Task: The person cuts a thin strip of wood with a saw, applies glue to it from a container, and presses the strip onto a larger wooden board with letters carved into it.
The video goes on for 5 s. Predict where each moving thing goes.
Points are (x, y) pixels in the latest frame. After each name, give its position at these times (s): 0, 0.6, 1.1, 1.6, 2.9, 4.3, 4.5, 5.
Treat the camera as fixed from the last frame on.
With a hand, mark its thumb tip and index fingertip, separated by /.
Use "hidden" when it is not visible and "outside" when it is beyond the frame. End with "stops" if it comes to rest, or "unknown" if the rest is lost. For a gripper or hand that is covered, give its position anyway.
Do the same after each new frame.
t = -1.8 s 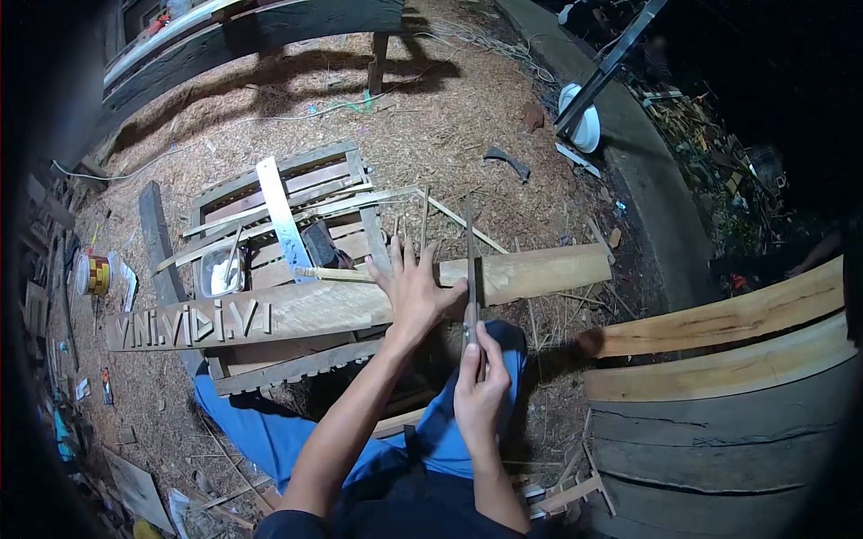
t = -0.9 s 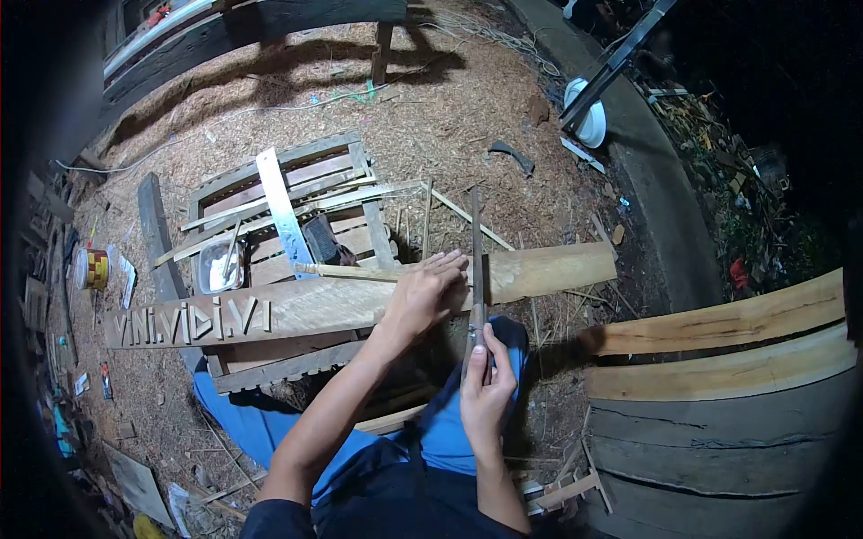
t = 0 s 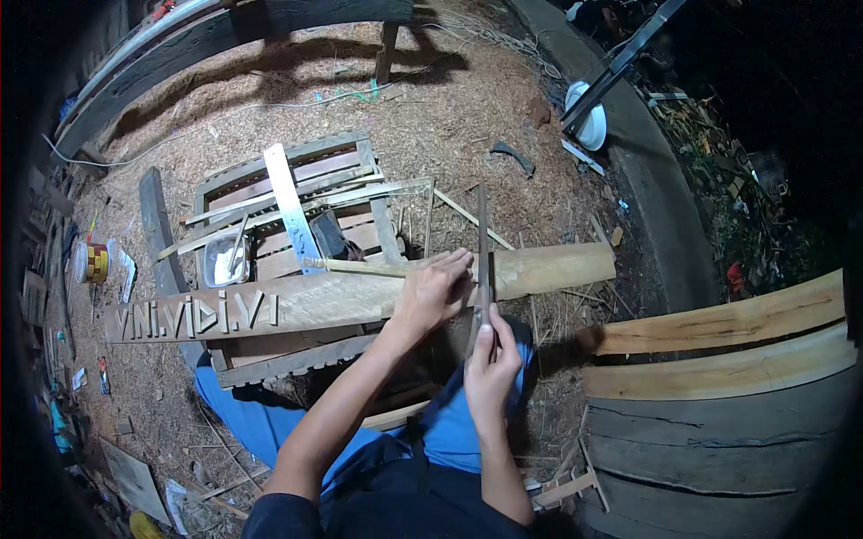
hand saw with brown handle: (483, 272) (484, 273) (483, 288) (485, 272) (485, 272) (485, 269) (483, 290) (487, 277)
right hand: (485, 326)/(491, 305) (489, 322)/(491, 302) (485, 343)/(488, 322) (488, 324)/(492, 304) (488, 318)/(491, 299) (488, 312)/(492, 295) (487, 358)/(486, 340) (492, 327)/(494, 308)

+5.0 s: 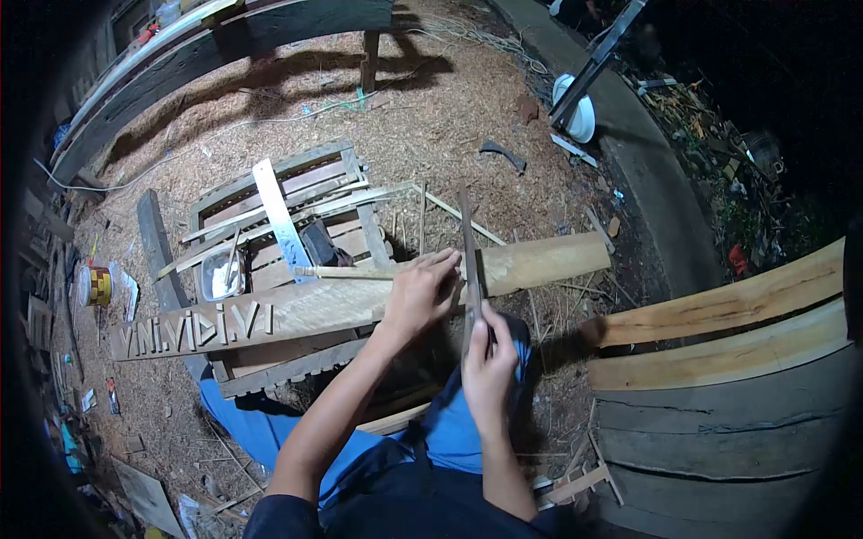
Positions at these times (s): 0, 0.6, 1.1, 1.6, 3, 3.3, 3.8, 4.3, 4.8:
hand saw with brown handle: (472, 274) (472, 289) (494, 270) (472, 270) (470, 289) (471, 287) (469, 273) (470, 272) (482, 271)
right hand: (479, 323)/(482, 304) (478, 342)/(480, 324) (504, 327)/(508, 306) (479, 321)/(481, 305) (474, 343)/(477, 323) (476, 347)/(478, 325) (473, 326)/(475, 307) (475, 320)/(479, 302) (495, 332)/(499, 311)

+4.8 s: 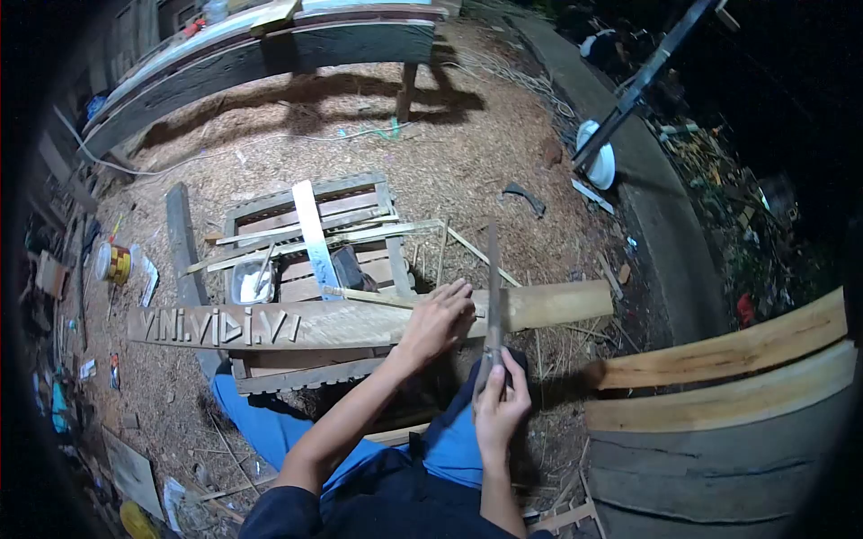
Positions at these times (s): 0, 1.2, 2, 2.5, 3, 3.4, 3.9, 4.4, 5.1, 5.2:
hand saw with brown handle: (494, 310) (343, 249) (347, 269) stops
thin wood strip: (402, 302) (206, 386) (234, 405) (237, 388) (234, 407) (254, 406) (247, 396) (241, 396) (235, 390) (236, 389)
left hand: (464, 318)/(472, 294) (255, 344)/(250, 337) (285, 361)/(280, 351) (294, 364)/(287, 353) (291, 385)/(287, 374) (315, 391)/(314, 371) (326, 389)/(314, 370) (318, 382)/(303, 372) (298, 392)/(300, 371) (297, 393)/(301, 370)
right hand: (499, 364)/(505, 346) (342, 298)/(350, 270) (291, 349)/(288, 340) (312, 348)/(305, 337) (318, 369)/(306, 365) (338, 366)/(333, 356) (339, 369)/(348, 376) (331, 362)/(334, 381) (325, 382)/(326, 367) (330, 380)/(332, 367)

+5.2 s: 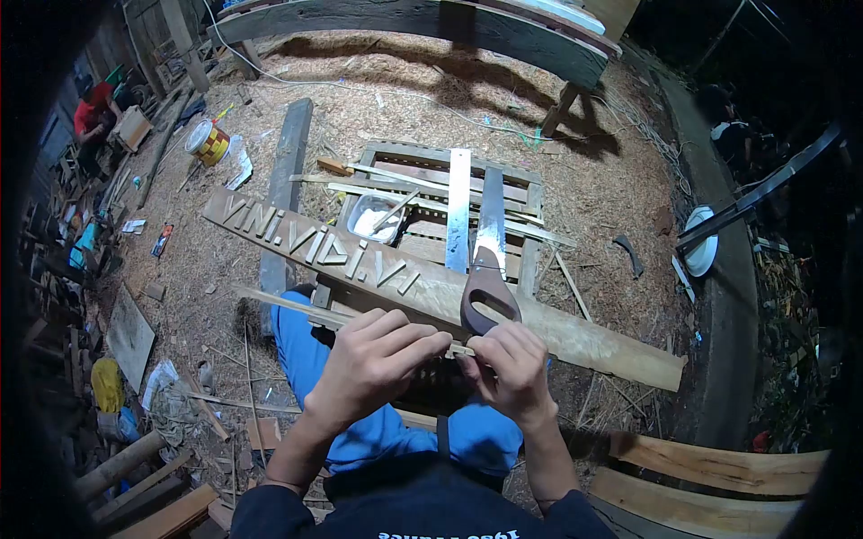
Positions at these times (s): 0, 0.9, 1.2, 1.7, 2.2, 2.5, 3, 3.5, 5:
hand saw with brown handle: (489, 251) (489, 251) (484, 254) (596, 303) (601, 337) (599, 334) (598, 343) (595, 347) (599, 340)
thin wood strip: (345, 321) (339, 326) (352, 316) (450, 292) (533, 295) (527, 302) stops
left hand: (419, 353)/(443, 332) (415, 360)/(429, 340) (410, 336)/(426, 320) (517, 319)/(526, 308) (572, 336)/(585, 323) (573, 338)/(584, 327) (573, 338)/(583, 324) (570, 340)/(583, 324) (578, 343)/(581, 331)
right hand: (459, 352)/(472, 341) (466, 328)/(473, 303) (465, 325)/(486, 287) (569, 354)/(596, 337) (584, 393)/(596, 379) (579, 390)/(592, 377) (585, 383)/(594, 374) (582, 393)/(589, 384) (585, 385)/(591, 376)

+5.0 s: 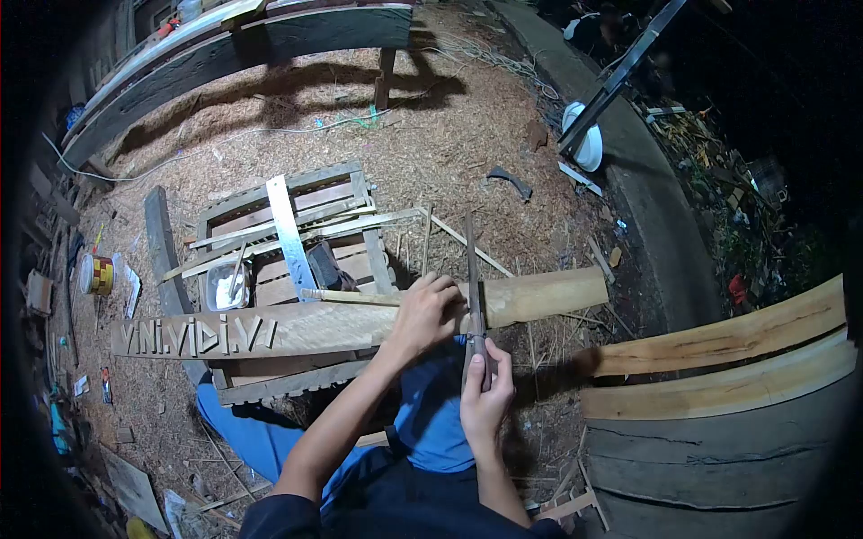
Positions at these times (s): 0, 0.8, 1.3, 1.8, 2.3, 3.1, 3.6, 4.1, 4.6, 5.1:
hand saw with brown handle: (475, 299) (480, 281) (471, 285) (473, 306) (472, 301) (472, 301) (470, 291) (471, 292) (472, 302) (475, 319)
left hand: (458, 310)/(455, 297) (452, 305)/(456, 285) (451, 311)/(453, 288) (454, 302)/(451, 284) (453, 303)/(449, 287) (459, 293)/(450, 282) (459, 295)/(450, 282) (462, 292)/(451, 281) stops
right hand: (478, 353)/(484, 340) (486, 331)/(490, 319) (481, 336)/(487, 322) (481, 368)/(486, 354) (479, 357)/(489, 342) (483, 359)/(486, 345) (476, 343)/(482, 329) (480, 344)/(486, 331) (483, 354)/(488, 340) (490, 375)/(496, 360)

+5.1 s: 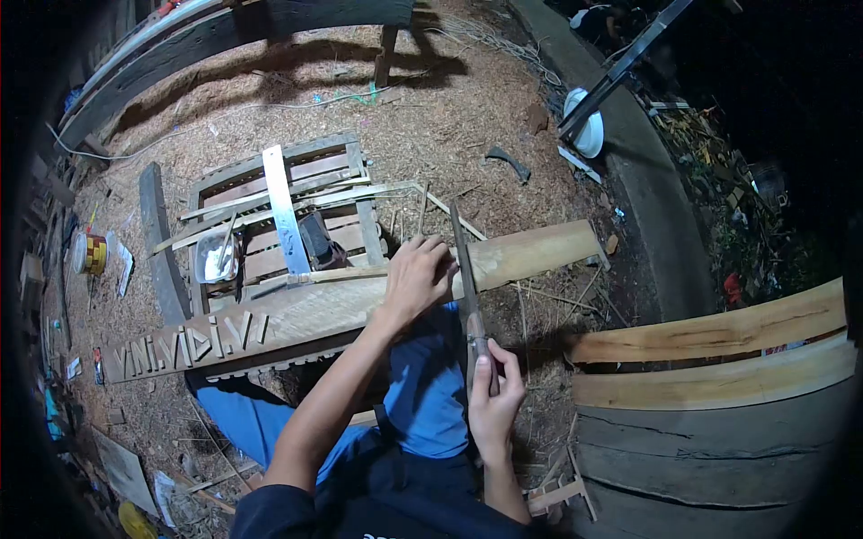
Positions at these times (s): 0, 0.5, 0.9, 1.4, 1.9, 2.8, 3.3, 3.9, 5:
hand saw with brown handle: (469, 294) (471, 289) (480, 276) (465, 251) (464, 263) (467, 246) (463, 242) (470, 274) (459, 247)
right hand: (482, 353)/(489, 338) (486, 348)/(489, 335) (490, 349)/(494, 334) (478, 298)/(479, 288) (474, 321)/(478, 309) (483, 292)/(483, 281) (483, 285)/(480, 276) (485, 325)/(486, 314) (468, 293)/(470, 283)

